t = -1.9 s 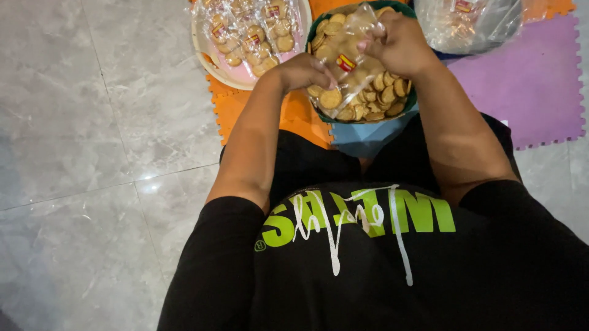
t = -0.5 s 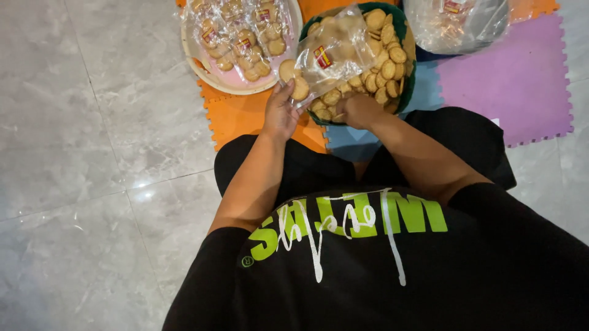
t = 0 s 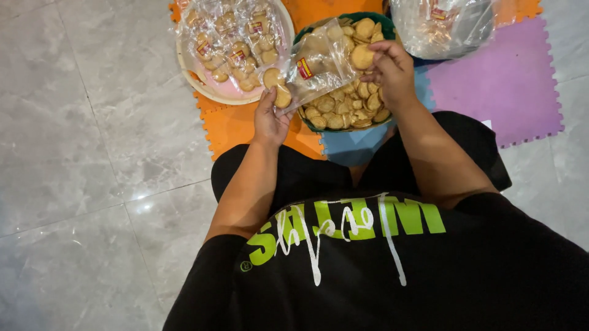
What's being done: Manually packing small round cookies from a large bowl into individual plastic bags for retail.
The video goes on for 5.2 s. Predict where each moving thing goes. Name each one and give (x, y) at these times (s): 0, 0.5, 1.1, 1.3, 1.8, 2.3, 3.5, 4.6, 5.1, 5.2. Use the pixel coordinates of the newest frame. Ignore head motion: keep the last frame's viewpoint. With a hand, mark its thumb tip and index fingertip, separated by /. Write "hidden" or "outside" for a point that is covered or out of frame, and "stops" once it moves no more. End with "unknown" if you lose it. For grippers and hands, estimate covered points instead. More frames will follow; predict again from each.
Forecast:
clear plastic bag with red label: (309, 66) (307, 66) (305, 66) (306, 65) (306, 68) (313, 68) (320, 78) stops
small round cookie: (363, 57) (361, 66) (351, 96) hidden hidden hidden hidden hidden hidden hidden
small round cookie: hidden hidden hidden hidden hidden hidden (363, 62) (366, 61) (373, 55) (368, 58)
left hand: (272, 91)/(279, 83) (271, 90)/(276, 83) (267, 89)/(272, 82) (269, 88)/(274, 81) (268, 87)/(270, 85) (275, 90)/(277, 87) (280, 95)/(283, 91) (284, 95)/(287, 89) (279, 93)/(284, 88) (279, 93)/(284, 88)
right hand: (378, 55)/(371, 47) (365, 66)/(369, 57) (354, 99)/(350, 89) (351, 98)/(351, 89) (331, 111)/(327, 106) (330, 114)/(329, 109) (366, 61)/(367, 44) (370, 56)/(368, 52) (376, 47)/(377, 41) (370, 53)/(365, 40)

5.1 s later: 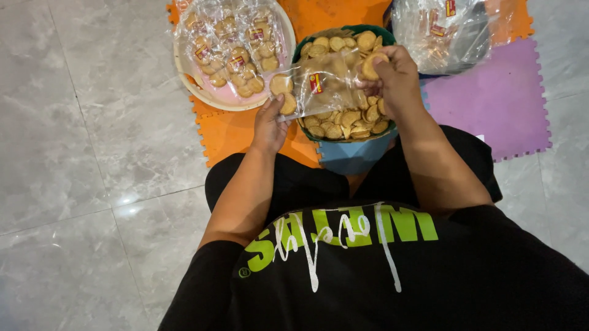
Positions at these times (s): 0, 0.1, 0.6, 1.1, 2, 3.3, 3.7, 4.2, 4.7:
small round cookie: (374, 66) (369, 69) (343, 81) (341, 88) (317, 96) (307, 91) (299, 81) (292, 78) (293, 78)
left hand: (279, 99)/(284, 94) (280, 99)/(285, 94) (278, 98)/(283, 90) (297, 98)/(295, 95) (298, 95)/(300, 97) (302, 98)/(298, 94) (294, 92)/(293, 82) (288, 88)/(289, 81) (287, 89)/(288, 81)
right hand: (377, 59)/(378, 53) (371, 64)/(367, 52) (353, 87)/(347, 69) (346, 96)/(345, 74) (327, 104)/(330, 97) (334, 108)/(328, 90) (343, 81)/(343, 81) (335, 113)/(334, 109) (329, 130)/(325, 123)

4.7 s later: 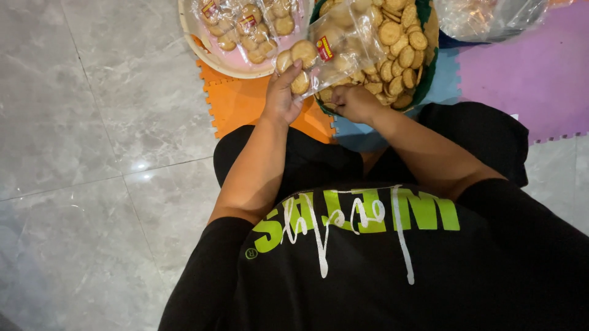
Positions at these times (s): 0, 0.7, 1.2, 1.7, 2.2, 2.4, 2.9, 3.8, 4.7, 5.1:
clear plastic bag with red label: (329, 49) (314, 49) (311, 49) (322, 50) (327, 55) (330, 58) (332, 64) (336, 71) stops
small round cookie: (304, 53) (290, 57) (288, 58) (296, 61) (299, 64) (303, 66) (308, 68) (317, 68) (322, 69) (323, 67)
small round cookie: hidden hidden hidden hidden (402, 32) (398, 33) (387, 40) (347, 80) (340, 84) (336, 83)
left hand: (297, 65)/(298, 56) (286, 68)/(281, 60) (283, 68)/(278, 59) (292, 71)/(290, 65) (294, 74)/(293, 65) (298, 76)/(298, 67) (303, 79)/(302, 70) (315, 74)/(307, 70) (322, 76)/(313, 66) (324, 78)/(316, 68)
right hand: (340, 111)/(336, 104) (370, 71)/(372, 67) (337, 105)/(333, 98) (357, 78)/(353, 78) (414, 37)/(415, 30) (408, 39)/(416, 26) (397, 42)/(402, 31) (357, 75)/(353, 66) (358, 86)/(352, 70) (359, 86)/(355, 73)

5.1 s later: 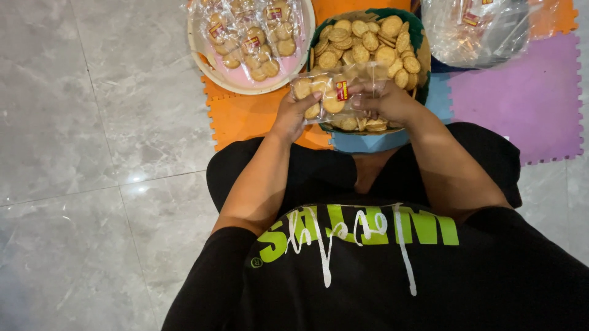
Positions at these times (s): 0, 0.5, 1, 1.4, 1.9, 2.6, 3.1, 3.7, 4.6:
clear plastic bag with red label: (339, 91) (341, 93) (339, 95) (341, 96) (340, 96) (330, 71) (329, 72) (330, 76) (331, 81)
small round cookie: (322, 86) (325, 88) (323, 89) (324, 91) (324, 90) (305, 75) (306, 75) (305, 78) (309, 81)
small round cookie: (334, 101) (332, 106) (328, 108) (329, 109) (329, 108) (315, 90) (316, 91) (316, 95) (318, 98)
left hand: (323, 96)/(315, 86) (322, 94)/(317, 87) (322, 96)/(317, 87) (326, 101)/(319, 90) (326, 101)/(318, 89) (303, 89)/(300, 78) (306, 89)/(299, 80) (305, 93)/(298, 81) (306, 96)/(303, 83)
right hand: (356, 105)/(352, 93) (358, 108)/(353, 97) (359, 116)/(351, 95) (361, 119)/(349, 95) (368, 119)/(351, 95) (397, 58)/(383, 64) (351, 126)/(342, 117) (364, 102)/(377, 106) (392, 67)/(393, 49)

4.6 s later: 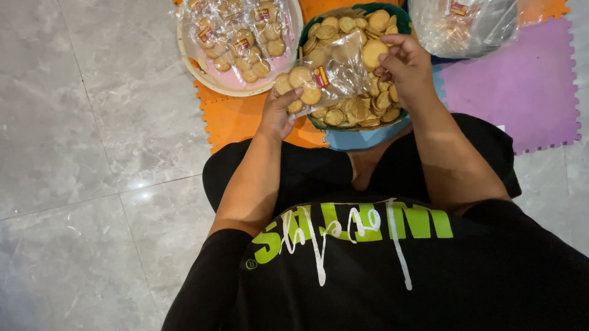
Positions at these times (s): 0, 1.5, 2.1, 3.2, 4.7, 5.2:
clear plastic bag with red label: (323, 75) (328, 86) (332, 81) (327, 69) (318, 64) (319, 70)
small round cookie: (300, 77) (309, 82) (313, 82) (304, 71) (294, 72) (296, 74)
small round cookie: (310, 94) (319, 100) (324, 99) (315, 88) (306, 86) (307, 90)
small round cookie: (375, 53) (331, 81) (334, 78) (324, 66) (312, 63) (314, 69)
left hand: (298, 93)/(295, 79) (311, 96)/(303, 83) (312, 98)/(312, 90) (303, 90)/(302, 78) (293, 89)/(291, 80) (294, 91)/(292, 81)
right hand: (383, 58)/(383, 39) (348, 98)/(342, 79) (347, 86)/(345, 72) (373, 51)/(368, 50) (382, 56)/(392, 37) (378, 54)/(388, 39)

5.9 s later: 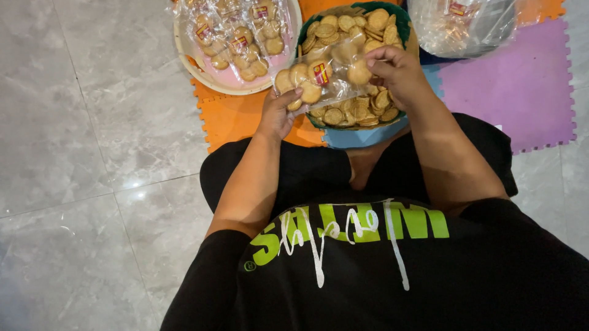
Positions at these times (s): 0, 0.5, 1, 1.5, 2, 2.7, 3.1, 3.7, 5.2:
clear plastic bag with red label: (323, 75) (326, 79) (331, 86) (332, 85) (335, 83) (329, 95) (330, 94) (347, 105) (345, 91)
small round cookie: (300, 74) (304, 78) (312, 81) (313, 80) (315, 78) (309, 88) (310, 86) hidden hidden
small round cookie: (310, 92) (313, 96) (319, 99) (321, 98) (320, 95) (316, 107) (318, 105) hidden hidden
small round cookie: (319, 73) (325, 77) (329, 83) (330, 81) (329, 82) (324, 92) (326, 89) hidden hidden
small round cookie: (360, 72) (357, 82) (351, 95) (353, 91) (350, 90) (338, 104) (341, 100) (356, 106) (346, 95)
left hand: (298, 91)/(296, 81) (301, 93)/(299, 85) (309, 96)/(303, 86) (311, 92)/(305, 82) (318, 106)/(276, 63) (314, 100)/(302, 83) (313, 93)/(304, 85) (326, 130)/(343, 93) (326, 111)/(338, 82)
right hand: (370, 63)/(366, 60) (371, 72)/(361, 71) (364, 88)/(362, 90) (366, 84)/(365, 88) (366, 88)/(358, 88) (355, 104)/(348, 97) (355, 92)/(341, 82) (369, 98)/(370, 100) (369, 47)/(358, 75)

